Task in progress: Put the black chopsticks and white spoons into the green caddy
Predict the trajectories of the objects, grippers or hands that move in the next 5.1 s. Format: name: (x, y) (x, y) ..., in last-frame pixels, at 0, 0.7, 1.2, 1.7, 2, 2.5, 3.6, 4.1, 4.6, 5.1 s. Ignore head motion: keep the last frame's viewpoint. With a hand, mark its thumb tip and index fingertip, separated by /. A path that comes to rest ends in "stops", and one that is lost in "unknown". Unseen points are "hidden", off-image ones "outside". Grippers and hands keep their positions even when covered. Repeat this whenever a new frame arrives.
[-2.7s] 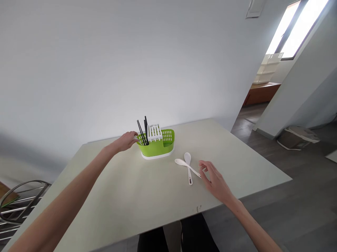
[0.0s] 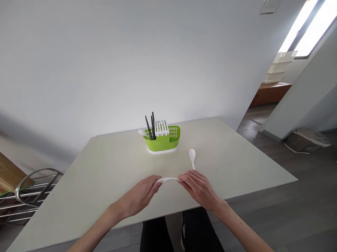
white spoon: (170, 179) (143, 133) stops
white spoon: (192, 159) (192, 159) (192, 159) (194, 163) (177, 171) (156, 177) (150, 134) (149, 137) (146, 137) (145, 137)
left hand: (161, 182)/(163, 192) (136, 134)/(135, 134) (144, 136)/(143, 134) (140, 132)/(136, 128) (154, 158)/(154, 155) (150, 178)/(153, 181) (151, 136)/(148, 136) (152, 138)/(149, 137) (149, 141)/(148, 135) (147, 139)/(147, 135)
right hand: (182, 182)/(176, 181) (203, 169)/(202, 162) (198, 163)/(196, 157) (195, 164)/(197, 167) (184, 175)/(185, 179) (172, 181)/(171, 174) (191, 170)/(189, 164) stops

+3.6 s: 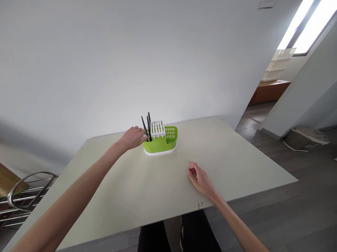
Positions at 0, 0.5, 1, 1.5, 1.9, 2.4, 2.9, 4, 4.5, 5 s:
green utensil caddy: (160, 141) (160, 141) (160, 141) (160, 141) (160, 141) (160, 143) (166, 141) (179, 136) stops
white spoon: (146, 137) (145, 139) (141, 140) (141, 140) (144, 146) stops
left hand: (148, 137)/(145, 137) (150, 139)/(146, 138) (146, 142)/(145, 137) (144, 141)/(144, 137) (145, 144)/(144, 137) (130, 175)/(127, 168) (128, 182)/(127, 177) (111, 184)/(113, 175) (113, 191)/(114, 179) (113, 193)/(113, 181)
right hand: (189, 171)/(187, 165) (189, 171)/(188, 166) (190, 171)/(188, 166) (191, 171)/(189, 166) (192, 171)/(190, 166) (175, 155)/(172, 141) (183, 152)/(174, 140) (185, 162)/(189, 152) (181, 175)/(183, 165) (181, 176)/(184, 165)

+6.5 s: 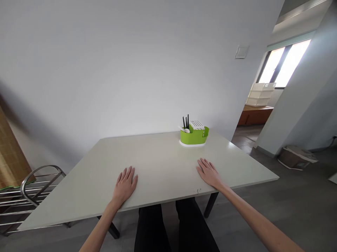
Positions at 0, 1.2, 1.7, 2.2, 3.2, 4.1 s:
green utensil caddy: (194, 136) (189, 138) (176, 143) (167, 149) stops
bunch of black chopsticks: (186, 122) (186, 122) (186, 122) (186, 122) (128, 123) (102, 183)
left hand: (136, 178)/(134, 170) (136, 181)/(135, 170) (135, 181)/(134, 170) (149, 131)/(146, 129) (113, 114)/(113, 115) (116, 162)/(113, 164)
right hand: (197, 168)/(198, 162) (198, 150)/(197, 138) (184, 156)/(183, 144) (178, 161)/(175, 149) stops

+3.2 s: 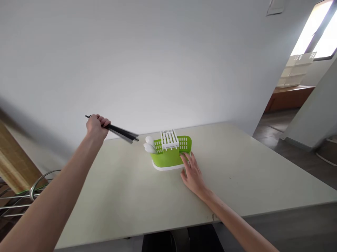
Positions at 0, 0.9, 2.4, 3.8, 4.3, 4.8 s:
bunch of black chopsticks: (113, 129) (94, 199) (98, 187) stops
white spoon: (150, 142) (150, 142) hidden (153, 135) (137, 133) (111, 174)
white spoon: (150, 147) (150, 147) hidden (152, 137) (130, 140) (99, 177)
white spoon: (151, 150) (151, 150) (153, 148) (154, 136) (146, 135) (118, 179)
left hand: (100, 116)/(99, 118) (114, 169)/(111, 171) (157, 145)/(157, 148) (148, 119)/(150, 126) (136, 119)/(135, 128) (121, 158)/(116, 169)

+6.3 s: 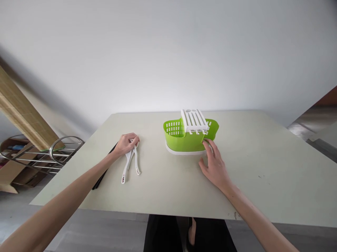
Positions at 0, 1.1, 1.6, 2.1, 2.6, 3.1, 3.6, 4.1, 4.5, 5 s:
green utensil caddy: (190, 137) (190, 137) (170, 130) (139, 125) (133, 123) stops
white spoon: (127, 167) (113, 167) stops
white spoon: (136, 158) (129, 158) stops
left hand: (138, 138)/(136, 146) (138, 143)/(137, 138) (144, 175)/(147, 160) (132, 175)/(136, 162) (132, 178)/(139, 164) (160, 176)/(163, 160) (169, 158)/(168, 147) stops
right hand: (203, 158)/(203, 141) (203, 158)/(202, 141) (186, 150)/(179, 136) (152, 142)/(146, 128) (169, 152)/(163, 137) (186, 160)/(183, 150) stops

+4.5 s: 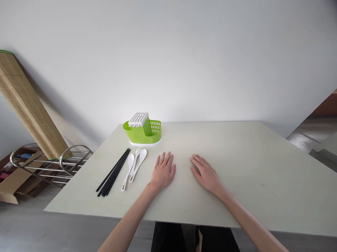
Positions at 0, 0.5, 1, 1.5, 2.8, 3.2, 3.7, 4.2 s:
green utensil caddy: (143, 132) (143, 132) (143, 132) (143, 132) (147, 132) (178, 132) (194, 132) (194, 132)
left hand: (174, 166)/(174, 155) (175, 166)/(174, 156) (175, 166)/(174, 156) (175, 174)/(175, 162) (175, 189)/(176, 172) (174, 187)/(176, 171) (135, 180)/(135, 170) (111, 187)/(106, 176)
right hand: (192, 167)/(190, 158) (192, 167)/(190, 158) (192, 167)/(190, 159) (193, 168)/(190, 159) (166, 149)/(157, 137) (198, 148)/(190, 135) (214, 152)/(211, 136) (215, 170)/(214, 160)

